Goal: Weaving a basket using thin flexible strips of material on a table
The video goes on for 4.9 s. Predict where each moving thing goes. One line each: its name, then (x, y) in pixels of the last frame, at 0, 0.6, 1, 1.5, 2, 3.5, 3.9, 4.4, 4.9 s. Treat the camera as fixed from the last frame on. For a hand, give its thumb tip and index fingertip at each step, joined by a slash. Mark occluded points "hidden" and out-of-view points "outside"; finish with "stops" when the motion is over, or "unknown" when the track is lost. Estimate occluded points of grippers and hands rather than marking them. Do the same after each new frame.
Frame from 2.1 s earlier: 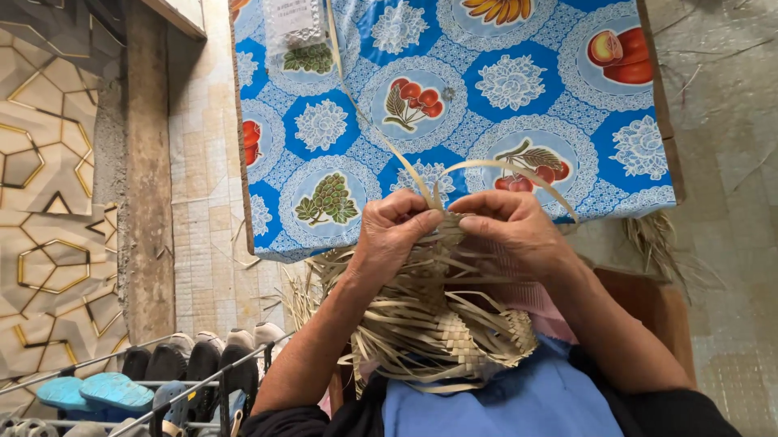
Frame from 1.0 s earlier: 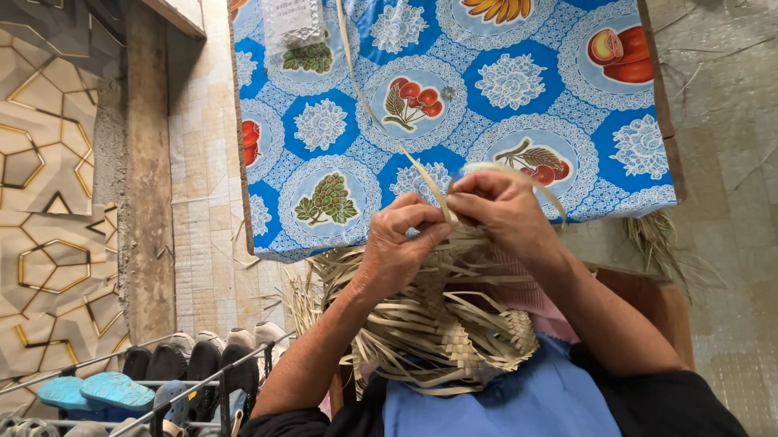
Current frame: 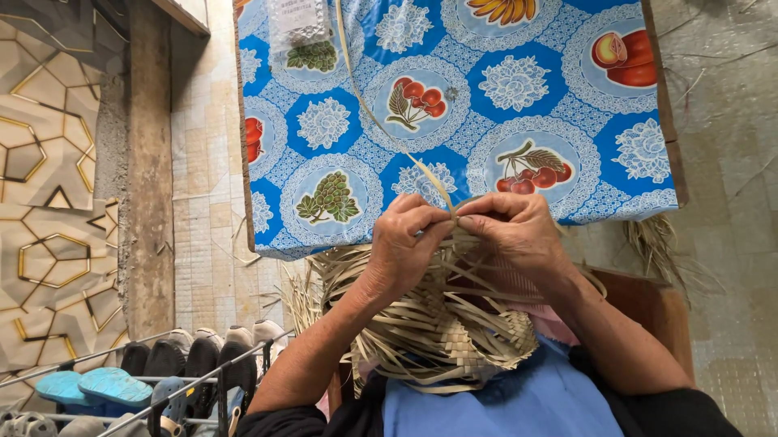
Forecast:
left hand: (452, 221)/(449, 220) (442, 215)/(442, 221) (439, 219)/(439, 222) (449, 223)/(438, 220) (449, 222)/(442, 202) (462, 224)/(456, 212) (442, 219)/(440, 214) (450, 207)/(449, 203) (432, 197)/(433, 195)
right hand: (455, 219)/(457, 208) (454, 226)/(454, 216) (448, 229)/(448, 220) (444, 233)/(442, 225) (447, 230)/(449, 220) (448, 206)/(490, 124) (470, 200)/(476, 163) (451, 207)/(461, 206) (446, 210)/(457, 205)

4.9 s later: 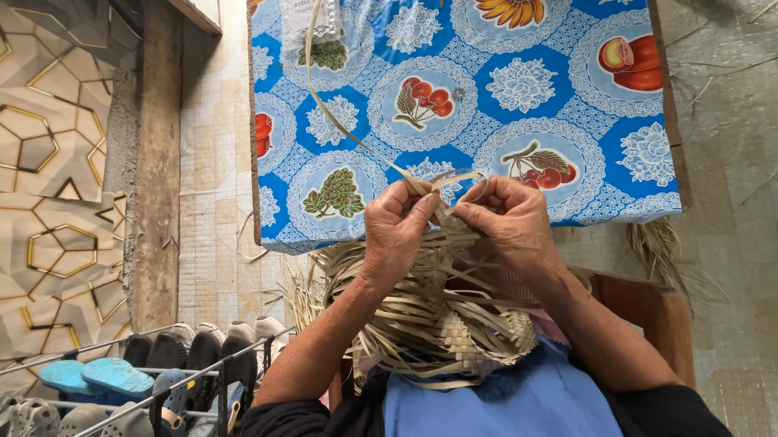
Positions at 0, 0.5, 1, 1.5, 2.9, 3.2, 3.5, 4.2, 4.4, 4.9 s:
left hand: (438, 193)/(438, 192) (435, 214)/(423, 193) (444, 219)/(431, 204) (437, 218)/(428, 208) (451, 213)/(449, 216) (441, 203)/(449, 191) (455, 218)/(458, 204) (371, 198)/(359, 194) (331, 185)/(276, 173) (453, 211)/(439, 213)
right hand: (451, 206)/(462, 201) (538, 178)/(533, 178) (440, 225)/(436, 217) (444, 215)/(460, 219) (450, 226)/(456, 217) (455, 218)/(461, 210) (456, 218)/(461, 210) (464, 206)/(470, 200) (460, 207)/(466, 198) (460, 198)/(458, 186)

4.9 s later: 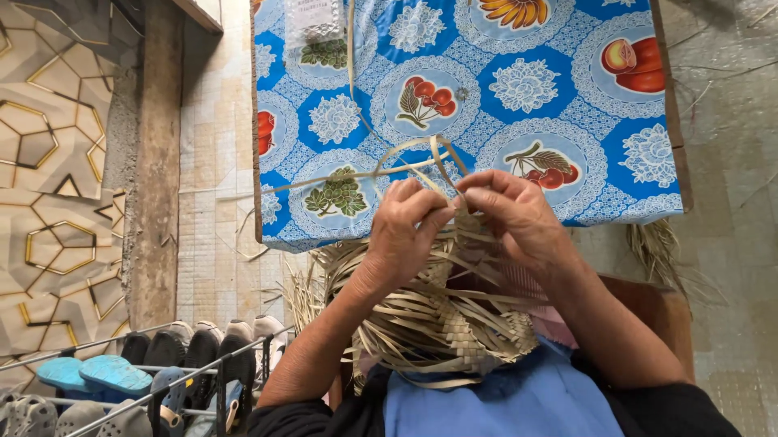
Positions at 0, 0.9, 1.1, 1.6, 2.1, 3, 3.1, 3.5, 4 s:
left hand: (457, 210)/(443, 212) (444, 208)/(442, 204) (447, 209)/(452, 206) (443, 195)/(448, 189) (455, 207)/(451, 209) (449, 207)/(450, 203) (446, 206)/(448, 203) (453, 196)/(456, 196) (460, 204)/(456, 217)
right hand: (464, 197)/(462, 185) (454, 198)/(450, 178) (451, 207)/(452, 194) (460, 209)/(460, 198) (449, 214)/(448, 204) (453, 203)/(457, 196) (453, 200)/(458, 186) (463, 194)/(471, 192) (475, 196)/(481, 201)

